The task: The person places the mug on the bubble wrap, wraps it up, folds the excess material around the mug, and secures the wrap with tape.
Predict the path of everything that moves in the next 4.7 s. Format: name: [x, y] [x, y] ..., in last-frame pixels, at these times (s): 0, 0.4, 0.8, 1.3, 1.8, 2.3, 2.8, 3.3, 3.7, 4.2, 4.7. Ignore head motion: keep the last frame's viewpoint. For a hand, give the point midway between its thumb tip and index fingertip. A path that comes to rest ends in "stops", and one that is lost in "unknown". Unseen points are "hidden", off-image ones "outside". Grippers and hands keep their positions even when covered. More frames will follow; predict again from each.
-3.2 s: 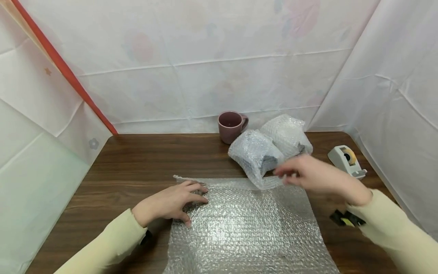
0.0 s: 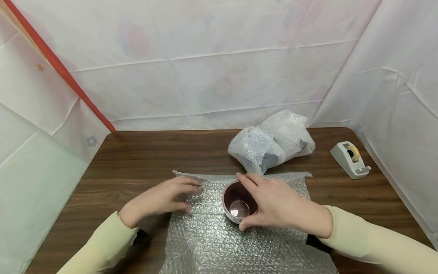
bubble wrap sheet: [244, 228] [244, 228] [245, 228] [246, 229] [247, 229] [248, 229] [251, 229] [249, 228] [234, 223] [235, 218] [236, 217]
left hand: [189, 204] [176, 175] [178, 178] [213, 176] [240, 207] [223, 206] [222, 208] [223, 207] [228, 207] [230, 207] [229, 212]
right hand: [232, 199] [266, 204] [257, 227] [257, 228] [256, 227] [270, 221] [303, 251] [305, 256] [262, 209] [249, 199] [299, 160]

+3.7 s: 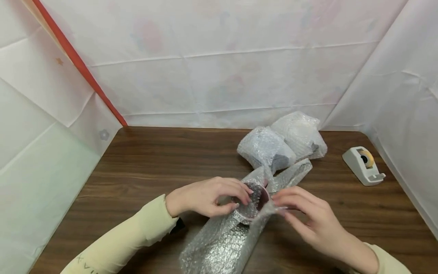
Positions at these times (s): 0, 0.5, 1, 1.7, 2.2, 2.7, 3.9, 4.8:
mauve ceramic mug: [253, 203] [253, 203] [252, 205] [252, 206] [254, 207] [255, 212] [257, 211] [257, 215]
bubble wrap sheet: [242, 223] [243, 218] [244, 217] [246, 215] [248, 216] [253, 218] [256, 217] [261, 220]
left hand: [236, 206] [238, 207] [237, 211] [235, 212] [235, 212] [235, 215] stops
right hand: [272, 210] [258, 199] [310, 162] [295, 187] [295, 203] [301, 194] [340, 211] [350, 223]

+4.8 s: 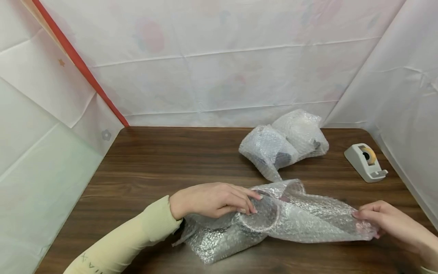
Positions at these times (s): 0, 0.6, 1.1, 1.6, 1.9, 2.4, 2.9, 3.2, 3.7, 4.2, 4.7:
bubble wrap sheet: [264, 218] [262, 220] [252, 220] [251, 219] [248, 218] [247, 217] [251, 217] [255, 215] stops
left hand: [240, 214] [244, 224] [246, 223] [234, 209] [190, 191] [192, 211] [193, 221] [219, 200] [246, 202] [254, 196] [254, 199]
right hand: [353, 220] [316, 200] [269, 216] [270, 220] [272, 233] [271, 231] [267, 231] [259, 230] [252, 229] [263, 208] [371, 158]

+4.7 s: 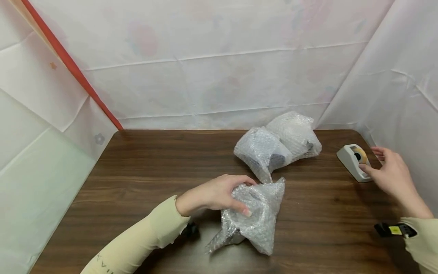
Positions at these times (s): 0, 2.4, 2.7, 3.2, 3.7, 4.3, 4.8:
piece of clear tape: hidden [366, 189] [331, 189] [274, 201] [258, 206] [257, 205] [254, 204]
right hand: [362, 158] [365, 193] [328, 192] [273, 204] [253, 208] [253, 210] [255, 207]

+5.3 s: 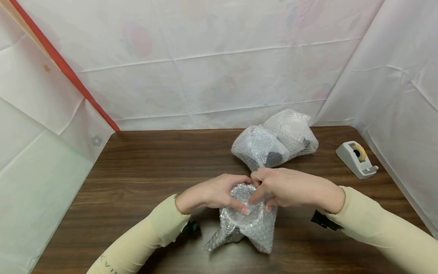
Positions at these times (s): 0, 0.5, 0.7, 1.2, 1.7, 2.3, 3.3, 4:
bubble wrap sheet: [248, 215] [248, 215] [248, 215] [239, 215] [228, 205] [229, 205] [216, 164] [213, 149]
bubble-wrapped blue-gray mug: [259, 148] [259, 148] [259, 148] [259, 148] [259, 148] [259, 148] [257, 149] [251, 138]
left hand: [247, 199] [248, 199] [249, 195] [236, 191] [227, 213] [223, 211] [210, 167] [205, 150]
right hand: [254, 210] [254, 209] [255, 210] [243, 216] [225, 213] [247, 192] [250, 181] [237, 165]

